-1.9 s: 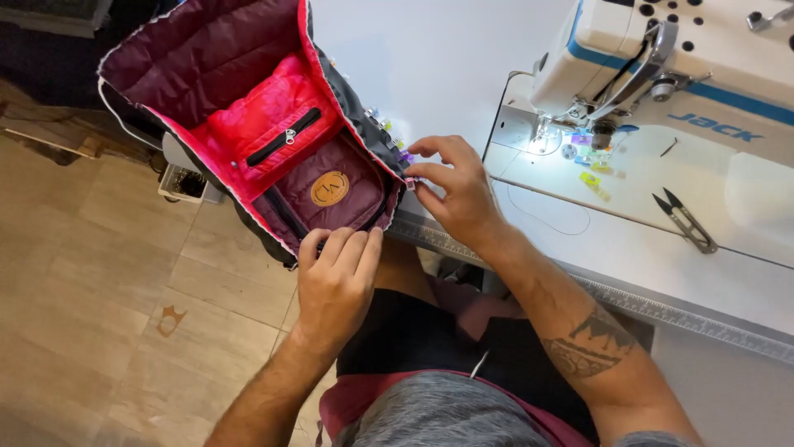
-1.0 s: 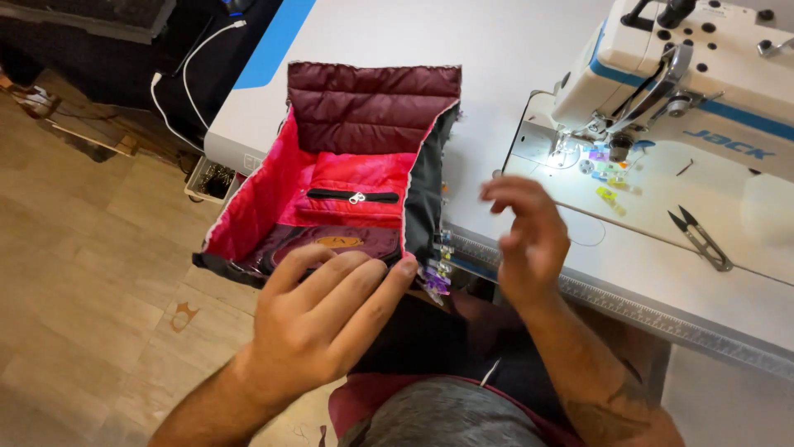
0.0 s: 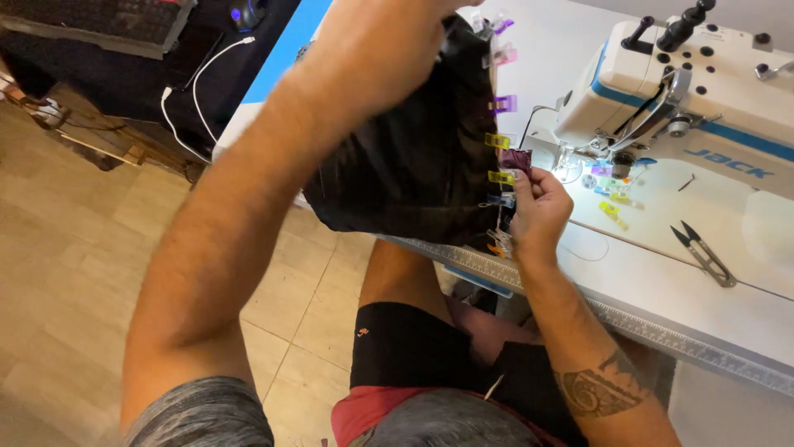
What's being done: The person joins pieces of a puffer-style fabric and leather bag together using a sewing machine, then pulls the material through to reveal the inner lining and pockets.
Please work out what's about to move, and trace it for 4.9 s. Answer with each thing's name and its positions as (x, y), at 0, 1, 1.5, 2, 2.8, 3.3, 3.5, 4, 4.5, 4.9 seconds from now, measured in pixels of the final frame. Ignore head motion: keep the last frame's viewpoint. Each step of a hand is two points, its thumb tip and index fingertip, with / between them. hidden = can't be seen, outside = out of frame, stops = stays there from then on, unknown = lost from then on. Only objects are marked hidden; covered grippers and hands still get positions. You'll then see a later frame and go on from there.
black puffer bag with red and maroon lining: (409, 155) (382, 193) (401, 80) (412, 100) (410, 102) (423, 135) (437, 134) (399, 163) (403, 158) (423, 150)
pile of colourful sewing clips: (613, 189) (613, 189) (669, 183) (658, 186) (654, 189) stops
small purple sewing clip: hidden hidden hidden (498, 199) (490, 204) (515, 241) (519, 238) (529, 229) (540, 220) (555, 216)
left hand: (421, 27)/(460, 7) (484, 211)/(485, 194) (495, 137)/(486, 147) (490, 173)/(490, 164) (496, 144)/(500, 160) (526, 185)/(526, 187) (530, 183)/(529, 189) (470, 278)/(516, 221) (475, 260)/(516, 211) (491, 256)/(535, 208)
right hand: (516, 174)/(519, 166) (573, 205)/(574, 198) (607, 201)/(622, 185) (583, 193)/(599, 216) (639, 180)/(645, 206) (548, 233)/(548, 221) (528, 239)/(529, 219) (538, 235)/(530, 210) (568, 212)/(547, 191) (579, 212)/(559, 190)

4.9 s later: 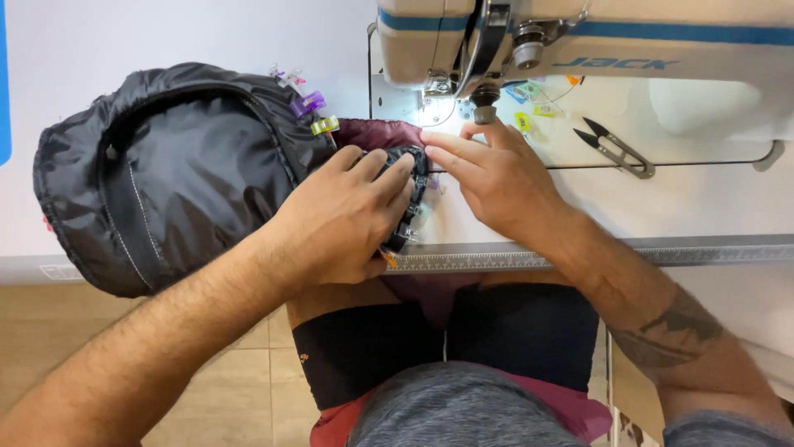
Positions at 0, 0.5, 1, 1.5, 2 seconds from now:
black puffer bag with red and maroon lining: (217, 178) (228, 158) (226, 136) (218, 133) (221, 131)
small purple sewing clip: (432, 184) (438, 179) (445, 161) (441, 144) (437, 126)
left hand: (377, 263)/(403, 186) (384, 258)/(407, 181) (394, 234)/(408, 163) (401, 215)/(397, 149) (409, 200)/(392, 143)
right hand: (459, 164)/(425, 146) (462, 155)/(428, 134) (472, 143)/(442, 113) (469, 149)/(435, 125) (478, 143)/(449, 119)

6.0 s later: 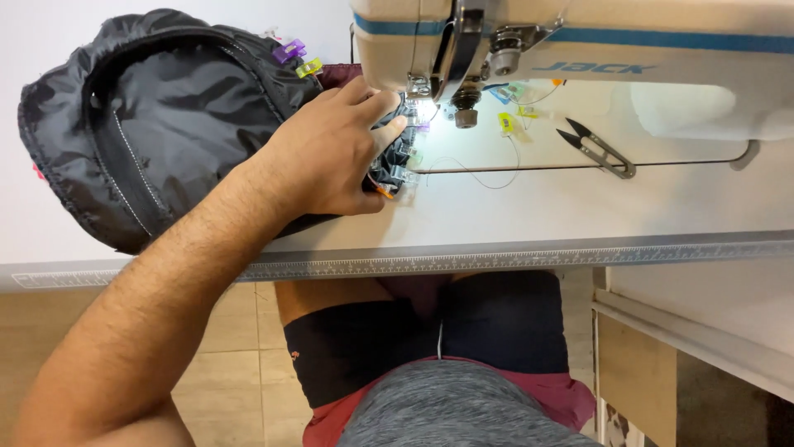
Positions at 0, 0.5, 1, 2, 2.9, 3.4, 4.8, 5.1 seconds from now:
left hand: (384, 209)/(401, 123) (387, 206)/(390, 134) (390, 204)/(396, 130) (394, 207)/(397, 133) (391, 204)/(387, 137) (389, 196)/(379, 140) (387, 202)/(404, 125) (391, 200)/(400, 127)

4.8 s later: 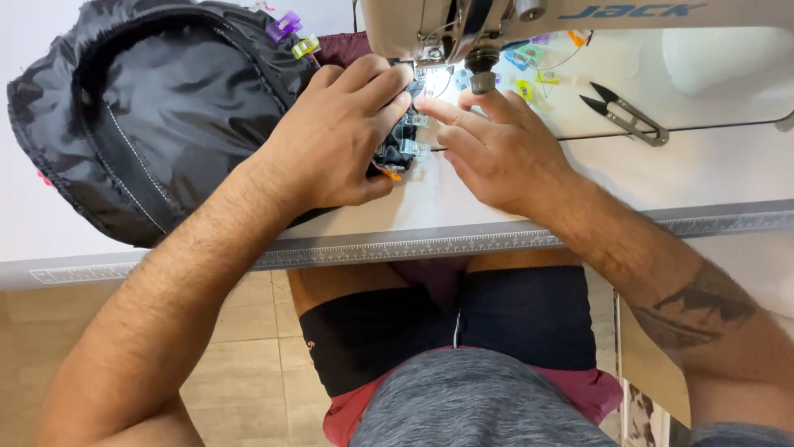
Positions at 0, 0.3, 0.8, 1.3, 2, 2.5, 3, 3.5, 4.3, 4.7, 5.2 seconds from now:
black puffer bag with red and maroon lining: (196, 118) (195, 117) (224, 115) (221, 115) (216, 116) (212, 121) (216, 124) (220, 119) stops
left hand: (391, 184)/(405, 99) (395, 182)/(400, 102) (411, 179)/(385, 130) (391, 191)/(380, 139) (397, 188)/(391, 134) (392, 191)/(383, 144) (397, 195)/(386, 147) (392, 192)/(380, 146) stops
right hand: (450, 146)/(450, 143) (448, 141)/(444, 138) (445, 146)/(440, 132) (447, 148)/(434, 127) (449, 157)/(422, 115) (449, 150)/(426, 113) stops

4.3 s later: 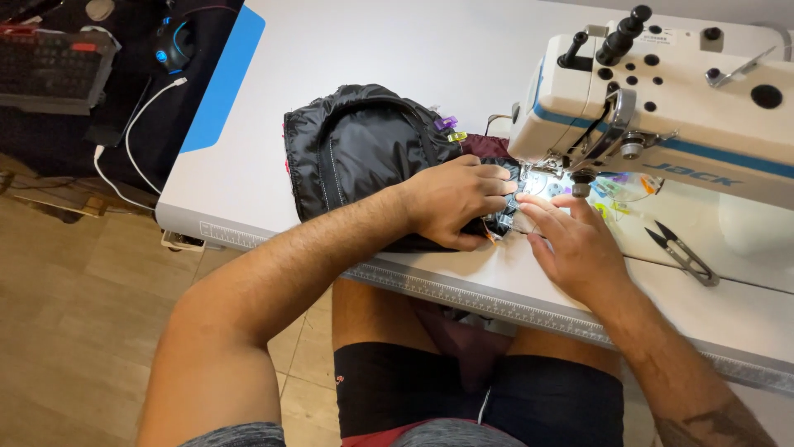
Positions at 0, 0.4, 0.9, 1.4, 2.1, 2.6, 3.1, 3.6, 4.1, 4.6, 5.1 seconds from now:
left hand: (483, 245)/(488, 210) (483, 245)/(488, 210) (483, 244)/(489, 210) (485, 243)/(488, 209) (490, 242)/(494, 208) (498, 240)/(504, 200) (500, 239)/(504, 199) (504, 233)/(502, 194) (501, 229)/(501, 196) (502, 228)/(504, 195) (503, 221)/(507, 193)
right hand: (529, 232)/(521, 207) (531, 232)/(522, 207) (530, 232)/(521, 207) (530, 232)/(518, 204) (531, 225)/(522, 197) (535, 227)/(531, 213) (524, 234)/(517, 207) (526, 232)/(520, 207) (534, 233)/(528, 222) (533, 229)/(527, 212) (532, 231)/(521, 217)

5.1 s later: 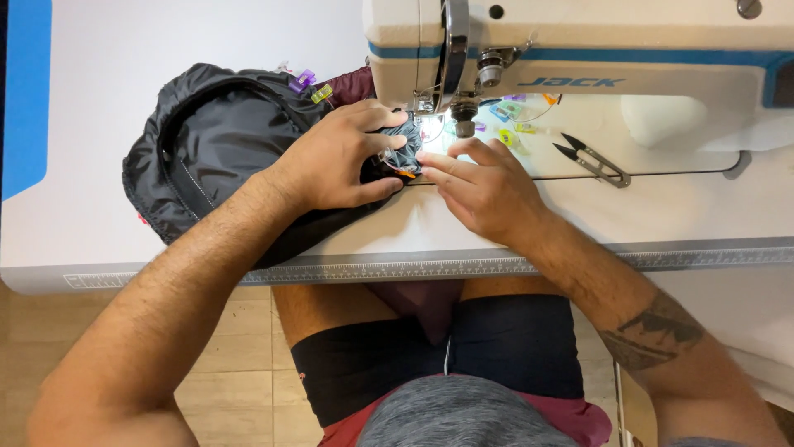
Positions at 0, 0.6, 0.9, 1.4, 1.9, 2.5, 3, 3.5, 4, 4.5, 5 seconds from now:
black puffer bag with red and maroon lining: (254, 155) (258, 153) (255, 151) (255, 154) (244, 146) (246, 130) (221, 134) (231, 130) (236, 133) (239, 130) (228, 123)
left hand: (401, 183)/(400, 149) (400, 189)/(404, 145) (398, 189)/(407, 145) (398, 192)/(402, 150) (395, 183)/(398, 138) (398, 186)/(396, 151) (397, 158)/(391, 165) (397, 177)/(381, 177) (396, 173)/(378, 178) (393, 167)/(380, 176) (391, 148)/(379, 159)
right hand: (438, 183)/(422, 171) (439, 183)/(421, 159) (437, 183)/(423, 161) (436, 187)/(418, 164) (435, 178)/(419, 153) (437, 175)/(427, 163) (434, 186)/(422, 166) (438, 181)/(428, 169) (434, 184)/(424, 163) (433, 182)/(425, 155) (432, 183)/(423, 156)

